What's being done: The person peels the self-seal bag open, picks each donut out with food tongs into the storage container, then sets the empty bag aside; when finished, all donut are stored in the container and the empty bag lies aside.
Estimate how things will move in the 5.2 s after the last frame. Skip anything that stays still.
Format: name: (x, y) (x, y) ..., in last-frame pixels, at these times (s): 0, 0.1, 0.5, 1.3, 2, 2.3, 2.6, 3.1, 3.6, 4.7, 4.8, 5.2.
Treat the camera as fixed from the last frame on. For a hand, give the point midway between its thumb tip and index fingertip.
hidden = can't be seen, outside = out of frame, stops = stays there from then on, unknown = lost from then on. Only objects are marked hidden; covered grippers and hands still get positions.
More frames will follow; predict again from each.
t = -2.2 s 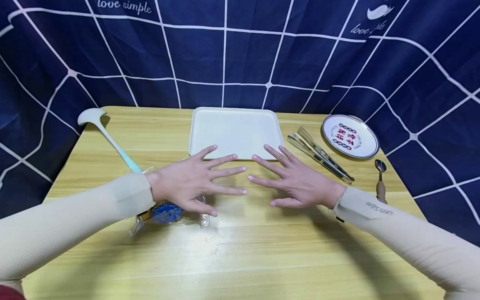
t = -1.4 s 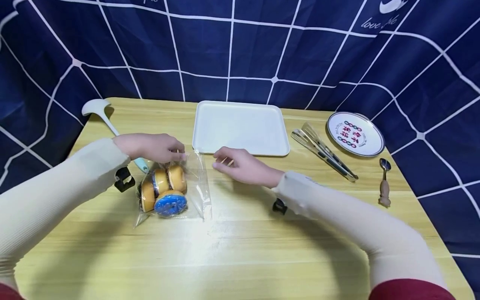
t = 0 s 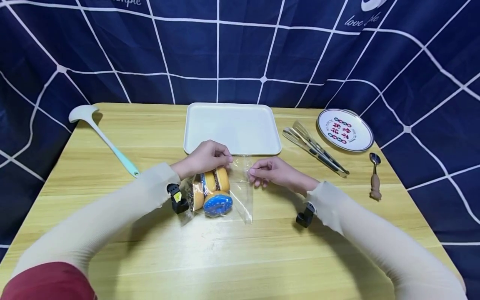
right hand: (256, 176) (257, 176) (257, 165) (252, 158) (264, 157) (264, 153) (260, 160) (258, 162) (269, 162) (266, 175) (268, 176) (273, 177)

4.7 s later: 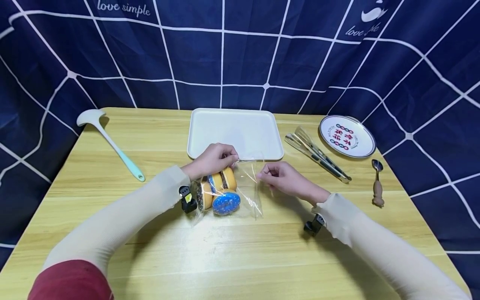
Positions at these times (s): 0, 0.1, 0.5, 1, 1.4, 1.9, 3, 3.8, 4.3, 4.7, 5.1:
left hand: (244, 160) (243, 160) (243, 160) (243, 160) (243, 160) (241, 159) (244, 181) (243, 180) (242, 176) (241, 172) (240, 169)
right hand: (268, 180) (270, 180) (275, 182) (271, 187) (269, 189) (278, 189) (282, 190) (265, 189) stops

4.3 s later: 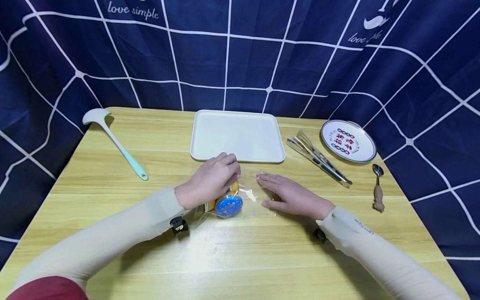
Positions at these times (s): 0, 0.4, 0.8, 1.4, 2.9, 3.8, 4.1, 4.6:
metal food tongs: (319, 158) (319, 158) (319, 158) (319, 158) (317, 155) (319, 172) (311, 182) (286, 186)
right hand: (268, 192) (267, 192) (268, 192) (279, 188) (324, 156) (328, 176) (322, 186) (297, 187)

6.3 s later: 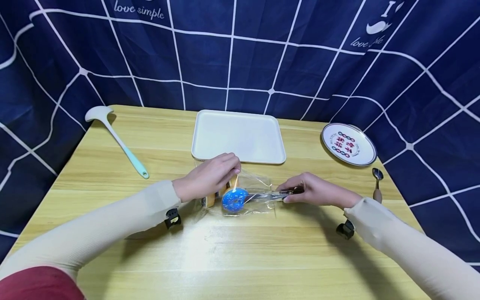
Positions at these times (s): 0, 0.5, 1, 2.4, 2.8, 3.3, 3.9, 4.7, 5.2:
metal food tongs: (273, 195) (295, 196) (321, 195) (250, 133) (244, 134) (246, 134) (275, 133) (317, 180) (306, 196)
blue frosted donut: (235, 199) (254, 194) (281, 188) (221, 118) stops
right hand: (287, 198) (306, 199) (334, 196) (258, 135) (249, 136) (252, 136) (281, 135) (331, 184) (319, 200)

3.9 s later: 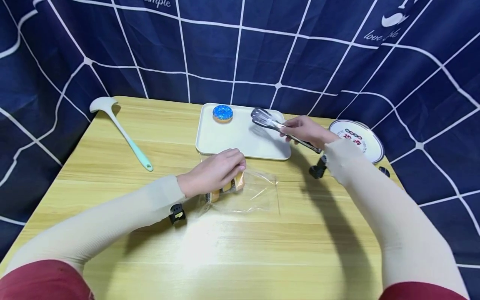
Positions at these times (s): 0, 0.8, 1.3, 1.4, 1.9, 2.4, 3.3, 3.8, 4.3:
metal food tongs: (281, 128) (323, 177) (311, 193) (306, 194) (280, 192) (272, 191) (273, 186) (284, 193) (290, 193)
chocolate sprinkled donut: (238, 182) (238, 182) (238, 182) (238, 182) (238, 182) (238, 182) (237, 181) (245, 187) (251, 186)
right hand: (287, 130) (337, 182) (324, 198) (319, 198) (295, 195) (287, 195) (289, 190) (298, 195) (303, 196)

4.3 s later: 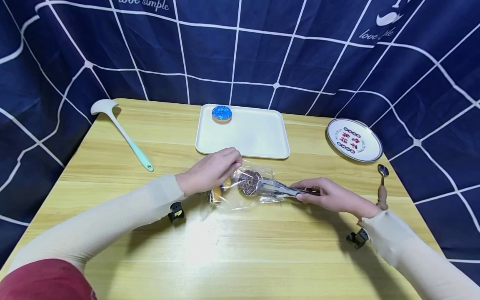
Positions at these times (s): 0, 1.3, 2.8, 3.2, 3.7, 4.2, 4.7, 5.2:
metal food tongs: (289, 191) (329, 174) (276, 132) (277, 132) (279, 129) (287, 124) (303, 138) (320, 174)
chocolate sprinkled donut: (250, 183) (290, 162) (254, 117) stops
right hand: (302, 194) (341, 177) (286, 137) (287, 137) (290, 135) (294, 128) (315, 140) (332, 177)

